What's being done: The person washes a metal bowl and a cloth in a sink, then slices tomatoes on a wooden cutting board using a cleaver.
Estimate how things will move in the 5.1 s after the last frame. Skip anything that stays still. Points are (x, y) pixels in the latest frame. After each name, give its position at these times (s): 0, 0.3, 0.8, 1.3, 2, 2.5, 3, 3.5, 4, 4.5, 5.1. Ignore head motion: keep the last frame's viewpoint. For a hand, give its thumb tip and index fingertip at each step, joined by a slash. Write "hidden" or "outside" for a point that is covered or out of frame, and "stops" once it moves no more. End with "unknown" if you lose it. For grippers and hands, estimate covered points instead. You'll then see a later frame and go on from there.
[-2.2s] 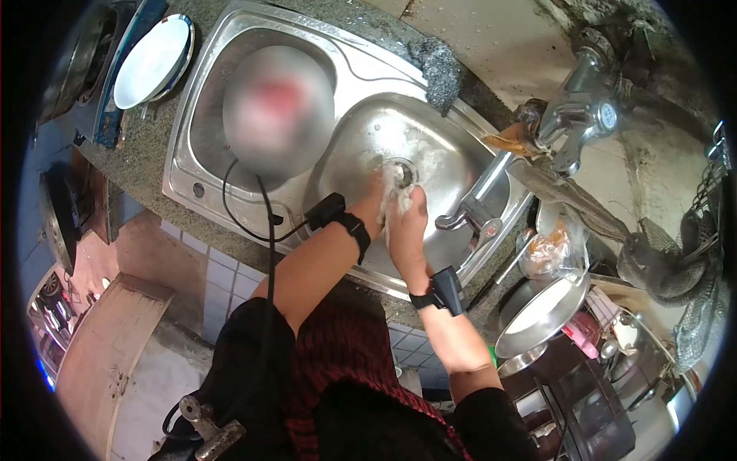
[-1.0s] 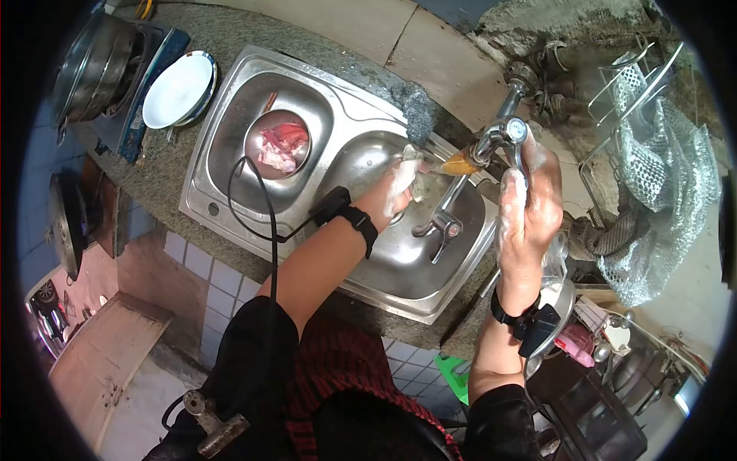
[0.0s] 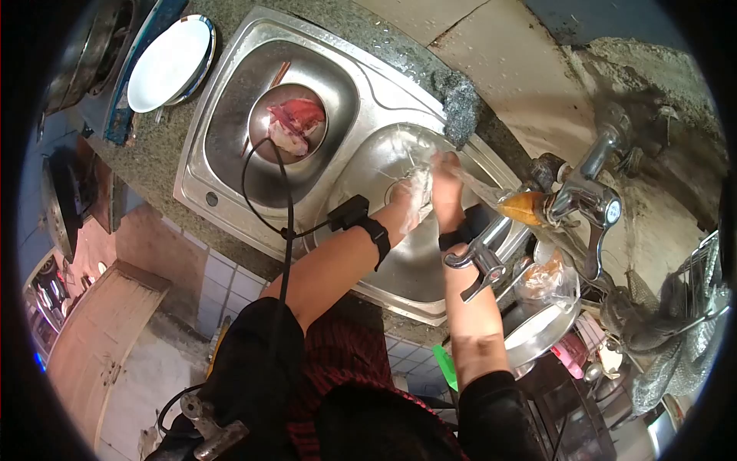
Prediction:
pale green dishcloth: (425, 187) (421, 187) (423, 186) (429, 180) (428, 192) (412, 184) (428, 179) (421, 186) (426, 193) (434, 195) (440, 198)
left hand: (417, 166)/(430, 172) (412, 154)/(422, 164) (416, 151)/(419, 158) (395, 173)/(396, 165) (422, 165)/(432, 170) (411, 162)/(423, 175) (408, 159)/(400, 159) (415, 147)/(433, 158) (419, 162)/(433, 174) (422, 162)/(433, 170) (422, 162)/(440, 170)
right hand: (433, 158)/(432, 165) (433, 164)/(431, 168) (438, 174)/(434, 171) (467, 188)/(469, 167) (428, 163)/(425, 166) (424, 172)/(425, 174) (447, 200)/(459, 182) (420, 191)/(427, 162) (432, 174)/(433, 174) (454, 161)/(453, 166) (442, 170)/(444, 167)

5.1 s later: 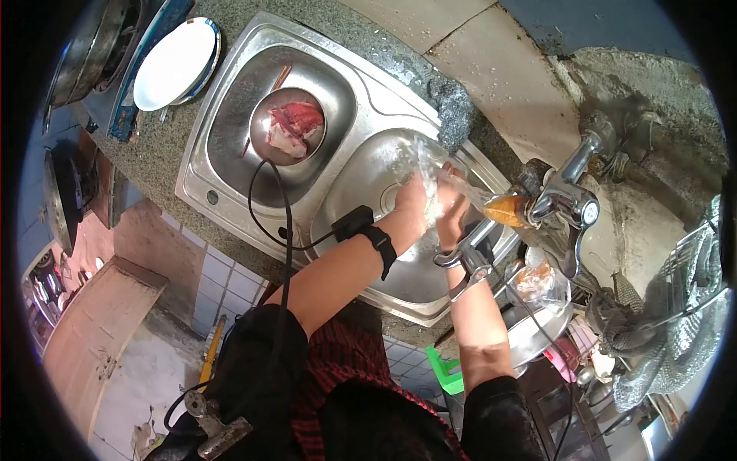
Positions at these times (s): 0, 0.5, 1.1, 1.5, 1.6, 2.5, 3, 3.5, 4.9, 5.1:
pale green dishcloth: (433, 202) (412, 190) (433, 185) (428, 177) (427, 193) (419, 184) (427, 193) (429, 196) stops
left hand: (417, 167)/(434, 175) (408, 160)/(427, 169) (407, 156)/(417, 158) (420, 158)/(436, 167) (422, 164)/(437, 168) (415, 162)/(432, 175) (420, 158)/(426, 170) (425, 166)/(433, 162) (427, 169)/(444, 179) (419, 154)/(430, 169)
right hand: (435, 174)/(437, 171) (428, 191)/(425, 190) (449, 196)/(457, 176) (428, 169)/(435, 173) (433, 173)/(438, 175) (416, 186)/(416, 198) (434, 183)/(434, 184) (446, 202)/(440, 191) (464, 197)/(446, 190) (459, 201)/(451, 189)

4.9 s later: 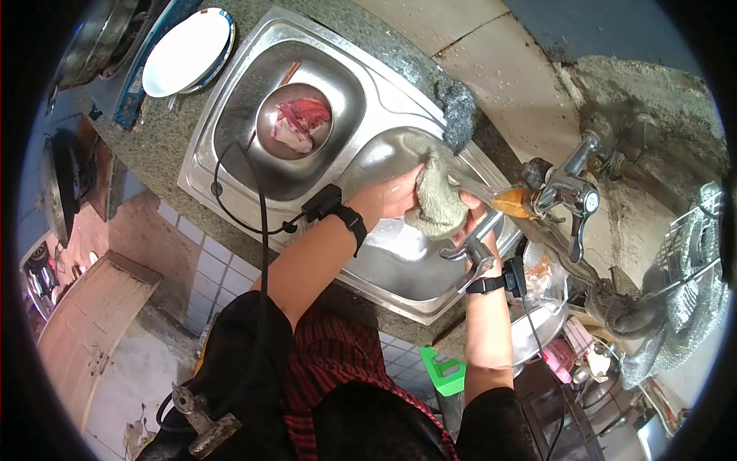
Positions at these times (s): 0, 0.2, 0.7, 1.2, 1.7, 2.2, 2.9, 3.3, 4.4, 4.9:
pale green dishcloth: (436, 198) (433, 197) (425, 178) (432, 193) (433, 196) (440, 200) (425, 196) (429, 191) (433, 192) (442, 211)
left hand: (433, 166)/(448, 177) (426, 151)/(435, 166) (410, 173)/(410, 164) (435, 185)/(438, 178) (436, 168)/(447, 169) (427, 166)/(436, 176) (429, 155)/(442, 165) (424, 170)/(436, 175) (428, 158)/(447, 172) (436, 169)/(444, 179)
right hand: (468, 194)/(450, 187) (463, 198)/(455, 186) (457, 212)/(462, 190) (449, 195)/(452, 179) (434, 188)/(442, 179) (450, 175)/(450, 174) (413, 200)/(419, 191) (444, 176)/(441, 180) (453, 187)/(449, 180) (448, 179)/(440, 177)

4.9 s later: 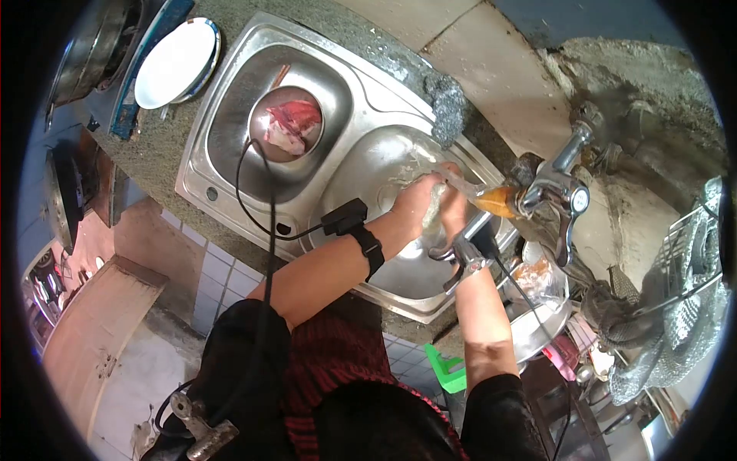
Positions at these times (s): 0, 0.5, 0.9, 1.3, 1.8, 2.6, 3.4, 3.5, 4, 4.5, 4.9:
pale green dishcloth: (434, 210) (427, 184) (440, 200) (427, 185) (425, 184) (429, 180) (432, 184) (431, 187) (419, 177) (437, 206) (439, 189)
left hand: (426, 167)/(436, 176) (398, 161)/(418, 165) (421, 170)/(434, 176) (402, 153)/(417, 168) (424, 166)/(433, 178) (421, 141)/(437, 152) (420, 158)/(422, 158) (421, 147)/(428, 158) (420, 167)/(429, 179) (435, 177)/(440, 190) (446, 192)/(441, 175)
right hand: (439, 177)/(432, 175) (434, 191)/(444, 160) (436, 172)/(439, 175) (464, 165)/(457, 167) (434, 174)/(431, 179) (425, 201)/(430, 186) (464, 197)/(463, 186) (463, 183)/(455, 176) (415, 176)/(412, 188) (446, 170)/(439, 162) (456, 177)/(455, 161)

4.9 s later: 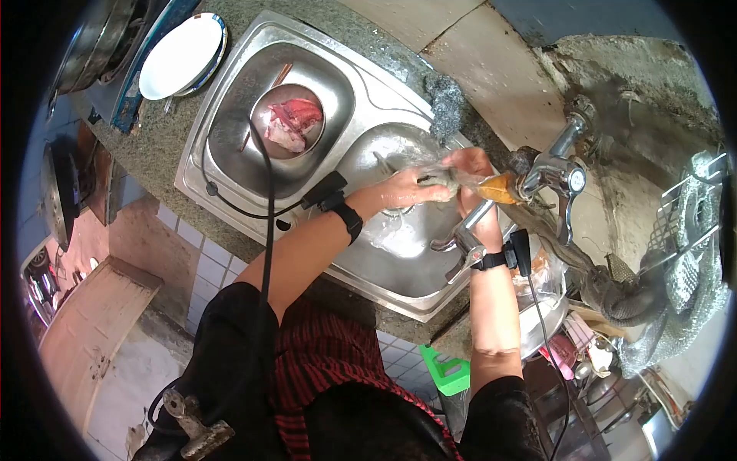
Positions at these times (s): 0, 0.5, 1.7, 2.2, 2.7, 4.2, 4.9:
pale green dishcloth: (439, 183) (414, 182) (423, 179) (422, 180) (421, 175) (420, 172) (410, 193)
left hand: (446, 185)/(440, 171) (394, 164)/(402, 163) (412, 147)/(431, 155) (418, 149)/(432, 164) (402, 144)/(415, 157) (417, 153)/(427, 160) (416, 155)/(423, 167)
right hand: (456, 171)/(455, 155) (437, 200)/(448, 181) (451, 173)/(433, 165) (425, 179)/(423, 186) (457, 165)/(446, 161) (428, 165)/(426, 177) (394, 198)/(402, 187)

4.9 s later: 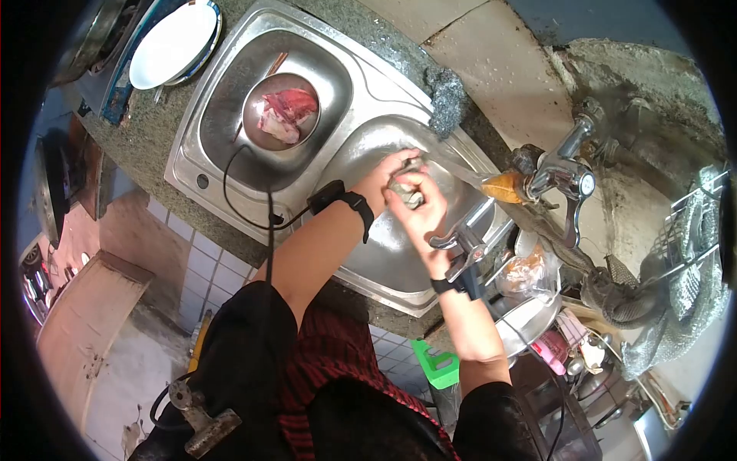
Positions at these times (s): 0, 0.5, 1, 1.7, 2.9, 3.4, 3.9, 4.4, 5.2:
pale green dishcloth: (408, 188) (427, 191) (423, 188) (437, 200) (438, 208) (447, 174) (459, 169) (444, 208) (432, 207)
left hand: (414, 148)/(421, 161) (417, 156)/(431, 165) (422, 148)/(433, 165) (455, 188)/(457, 194) (458, 203)/(456, 210) (447, 181)/(432, 158) (464, 164)/(471, 181) (460, 200)/(460, 208) (461, 181)/(460, 197)
right hand: (392, 193)/(401, 181) (441, 166)/(445, 161) (437, 192)/(430, 171) (455, 152)/(438, 140) (461, 134)/(447, 158) (470, 152)/(457, 155) (487, 153)/(472, 138) (454, 132)/(442, 126) (465, 145)/(444, 124)

